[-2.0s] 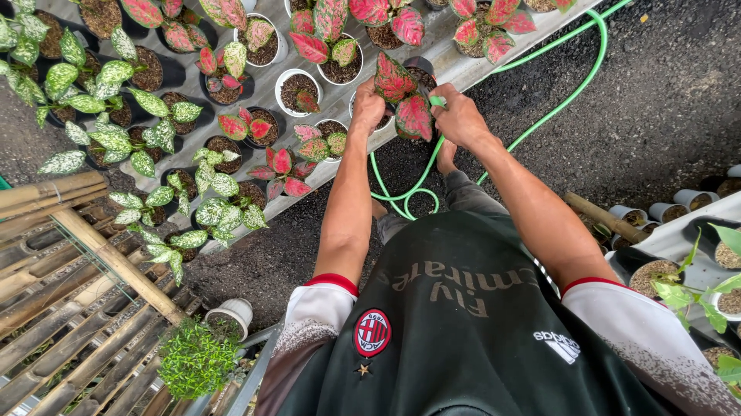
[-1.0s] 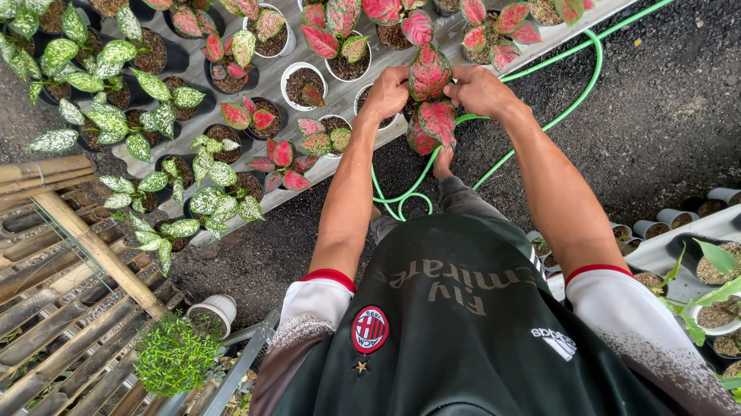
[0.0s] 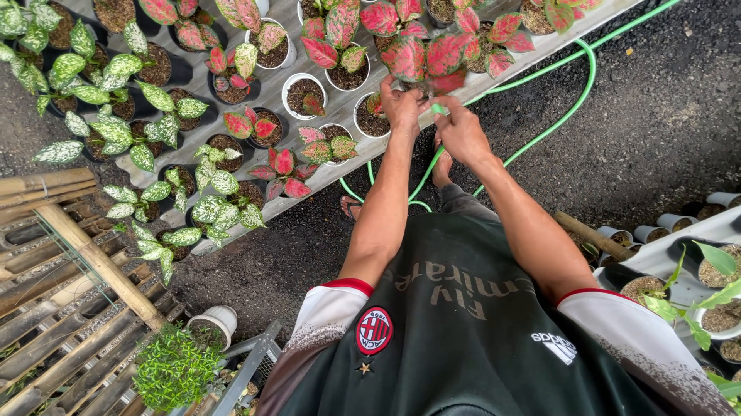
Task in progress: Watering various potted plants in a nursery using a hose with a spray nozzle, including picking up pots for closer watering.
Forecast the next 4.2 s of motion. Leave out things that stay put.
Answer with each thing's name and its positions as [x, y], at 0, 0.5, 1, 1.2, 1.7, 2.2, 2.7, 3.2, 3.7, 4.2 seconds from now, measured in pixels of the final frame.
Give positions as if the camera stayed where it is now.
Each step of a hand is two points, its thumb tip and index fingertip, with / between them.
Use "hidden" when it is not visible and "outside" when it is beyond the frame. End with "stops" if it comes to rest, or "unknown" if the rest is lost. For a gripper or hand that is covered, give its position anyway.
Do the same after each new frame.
green hose with spray nozzle: [439, 111] [447, 99] [447, 96] [445, 110] [435, 109] [443, 102] [471, 94] [484, 86] stops
black pot with small red-leaved plant: [418, 66] [423, 65] [426, 65] [429, 81] [424, 82] [421, 79] [413, 88] stops
left hand: [418, 93]/[398, 73] [421, 91]/[394, 79] [424, 92]/[399, 81] [427, 102]/[412, 92] [418, 98]/[405, 97] [412, 89]/[404, 98] [463, 94]/[455, 89] [465, 77]/[453, 64] [463, 73]/[453, 60] [462, 74]/[455, 68]
right hand: [436, 114]/[430, 103] [446, 109]/[435, 95] [449, 100]/[438, 87] [449, 114]/[439, 103] [440, 111]/[430, 102] [441, 108]/[431, 97] [471, 99]/[465, 89] [484, 89]/[482, 82] stops

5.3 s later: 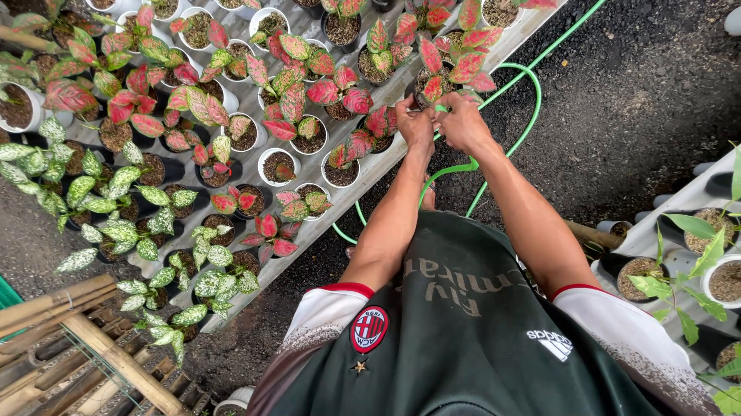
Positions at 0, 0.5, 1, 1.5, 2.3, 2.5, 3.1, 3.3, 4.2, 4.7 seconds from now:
green hose with spray nozzle: [441, 110] [453, 107] [449, 112] [455, 126] [464, 127] [465, 130] [464, 105] [462, 106] [448, 100] [455, 111]
black pot with red and green leafy plant: [441, 81] [435, 77] [424, 80] [421, 82] [425, 85] [425, 85] [427, 85] [414, 85] [416, 88] [421, 82]
left hand: [431, 110]/[412, 96] [431, 101]/[410, 90] [427, 104]/[406, 94] [430, 107]/[409, 101] [441, 110]/[420, 105] [440, 113]/[419, 105] [415, 112]/[407, 98] [405, 110]/[402, 104] [392, 96]/[412, 80] [399, 88]/[405, 79]
right hand: [442, 113]/[437, 104] [451, 112]/[448, 105] [449, 115]/[447, 110] [450, 114]/[451, 110] [460, 116]/[454, 113] [462, 117]/[459, 115] [463, 108]/[458, 102] [462, 109]/[453, 105] [446, 106]/[440, 101] [452, 112]/[438, 102]

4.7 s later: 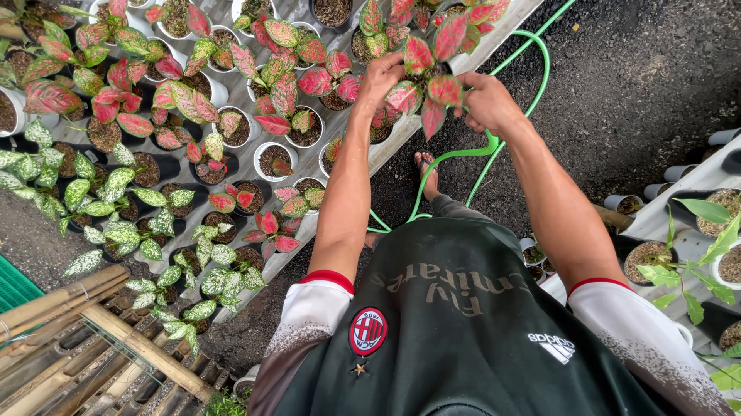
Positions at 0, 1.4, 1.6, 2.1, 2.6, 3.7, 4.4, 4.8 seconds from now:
green hose with spray nozzle: [467, 102] [446, 109] [445, 104] [446, 100] [449, 107] [450, 97] [460, 103] [503, 100]
black pot with red and green leafy plant: [431, 79] [432, 59] [433, 57] [428, 63] [431, 66] [437, 69] [429, 65] [425, 67]
left hand: [403, 72]/[410, 61] [424, 85]/[407, 73] [426, 88]/[409, 74] [435, 87]/[412, 78] [436, 88]/[414, 79] [439, 94]/[418, 82] [426, 89]/[410, 77] [408, 89]/[407, 77]
right hand: [464, 103]/[448, 91] [446, 112]/[444, 107] [446, 108]/[442, 104] [443, 103]/[442, 99] [450, 107]/[447, 102] [453, 101]/[445, 99] [457, 107]/[452, 101] [487, 87]/[479, 83]

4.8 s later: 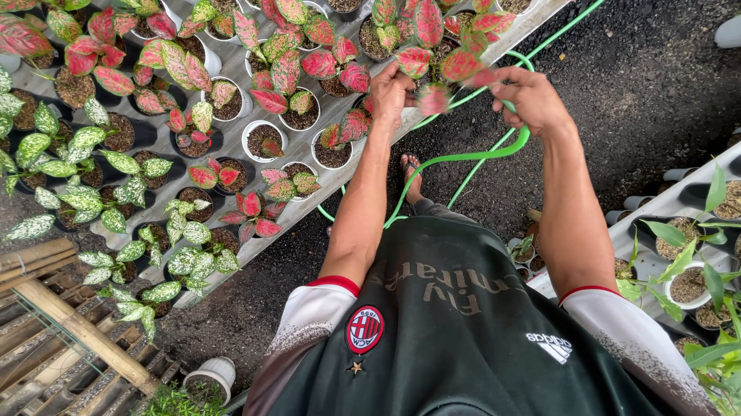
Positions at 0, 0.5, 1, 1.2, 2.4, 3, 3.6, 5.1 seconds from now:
green hose with spray nozzle: [507, 104] [473, 70] [467, 77] [458, 77] [444, 101] [439, 89] [485, 83] [570, 21]
black pot with red and green leafy plant: [434, 64] [441, 81] [441, 87] [440, 82] [419, 72] [424, 68] stops
black pot with broad green and red leaves: [469, 23] [469, 23] [469, 23] [469, 23] [469, 23] [469, 23] [469, 23] outside
left hand: [412, 85]/[412, 73] [405, 82]/[415, 55] [408, 87]/[416, 64] [408, 84]/[415, 62] [418, 97]/[399, 95] [428, 99]/[431, 103] [477, 78]/[476, 78] [512, 11]/outside
right hand: [493, 90]/[485, 85] [472, 75]/[465, 74] [458, 80]/[463, 77] [460, 78]/[453, 77] [449, 103]/[440, 95] [441, 93]/[434, 84] [486, 86]/[481, 75] [571, 28]/[559, 16]

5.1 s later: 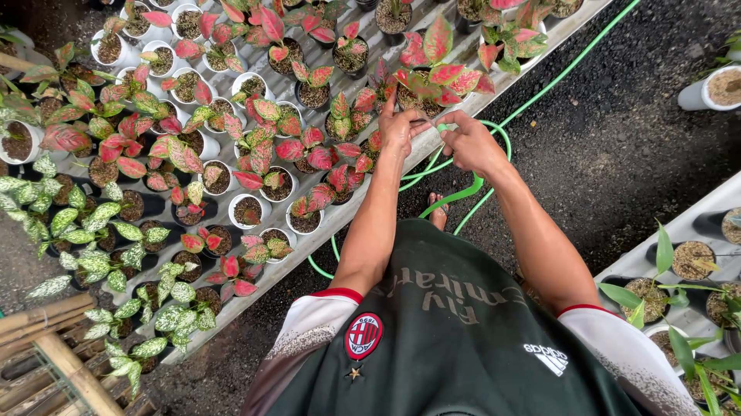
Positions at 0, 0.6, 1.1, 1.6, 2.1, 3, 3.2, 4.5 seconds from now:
green hose with spray nozzle: [446, 128] [427, 131] [435, 131] [439, 129] [432, 133] [439, 142] [448, 139] [447, 150]
black pot with broad green and red leaves: [421, 92] [416, 93] [420, 97] [419, 101] [419, 103] [425, 110] [429, 114] [433, 113]
left hand: [419, 114]/[396, 90] [417, 122]/[389, 93] [419, 126]/[390, 98] [413, 129]/[392, 105] [411, 127]/[392, 104] [415, 129]/[408, 117] [417, 128]/[414, 117] [411, 129]/[406, 107]
right hand: [445, 134]/[439, 124] [426, 133]/[425, 131] [426, 132]/[431, 135] [430, 135]/[430, 135] [432, 144]/[435, 125] [445, 144]/[442, 134] [451, 145]/[447, 135] [450, 155]/[444, 147]

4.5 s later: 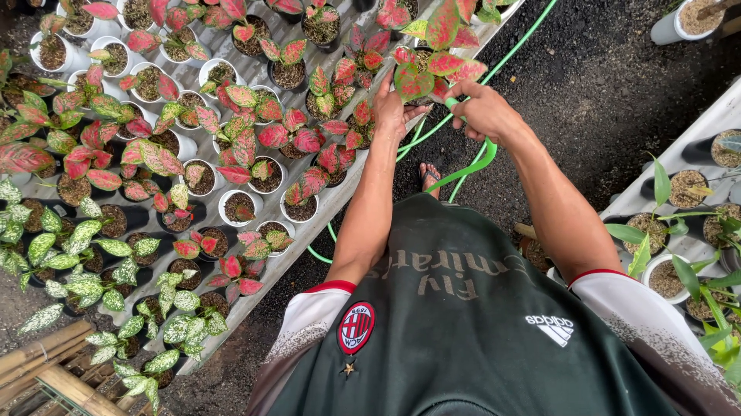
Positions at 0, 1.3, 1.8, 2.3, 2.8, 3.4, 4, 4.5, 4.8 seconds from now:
green hose with spray nozzle: [452, 104] [450, 105] [453, 88] [469, 98] [484, 106] [461, 97] [484, 114] [455, 112] [451, 117]
black pot with broad green and red leaves: [424, 73] [418, 79] [403, 84] [411, 81] [424, 79] [421, 78] [408, 89] [412, 86] [416, 88]
left hand: [405, 92]/[395, 69] [401, 95]/[387, 79] [383, 76]/[387, 66] [391, 67]/[397, 54] [401, 62]/[414, 51] [401, 70]/[409, 58] [400, 65]/[412, 56] [403, 71]/[407, 62] [407, 65]/[411, 60]
right hand: [456, 109]/[448, 102] [451, 111]/[445, 103] [458, 91]/[451, 86] [453, 88]/[455, 102] [463, 80]/[454, 89] [448, 93]/[454, 107] [438, 106]/[450, 116] [440, 112]/[445, 113] [444, 115]/[445, 109]

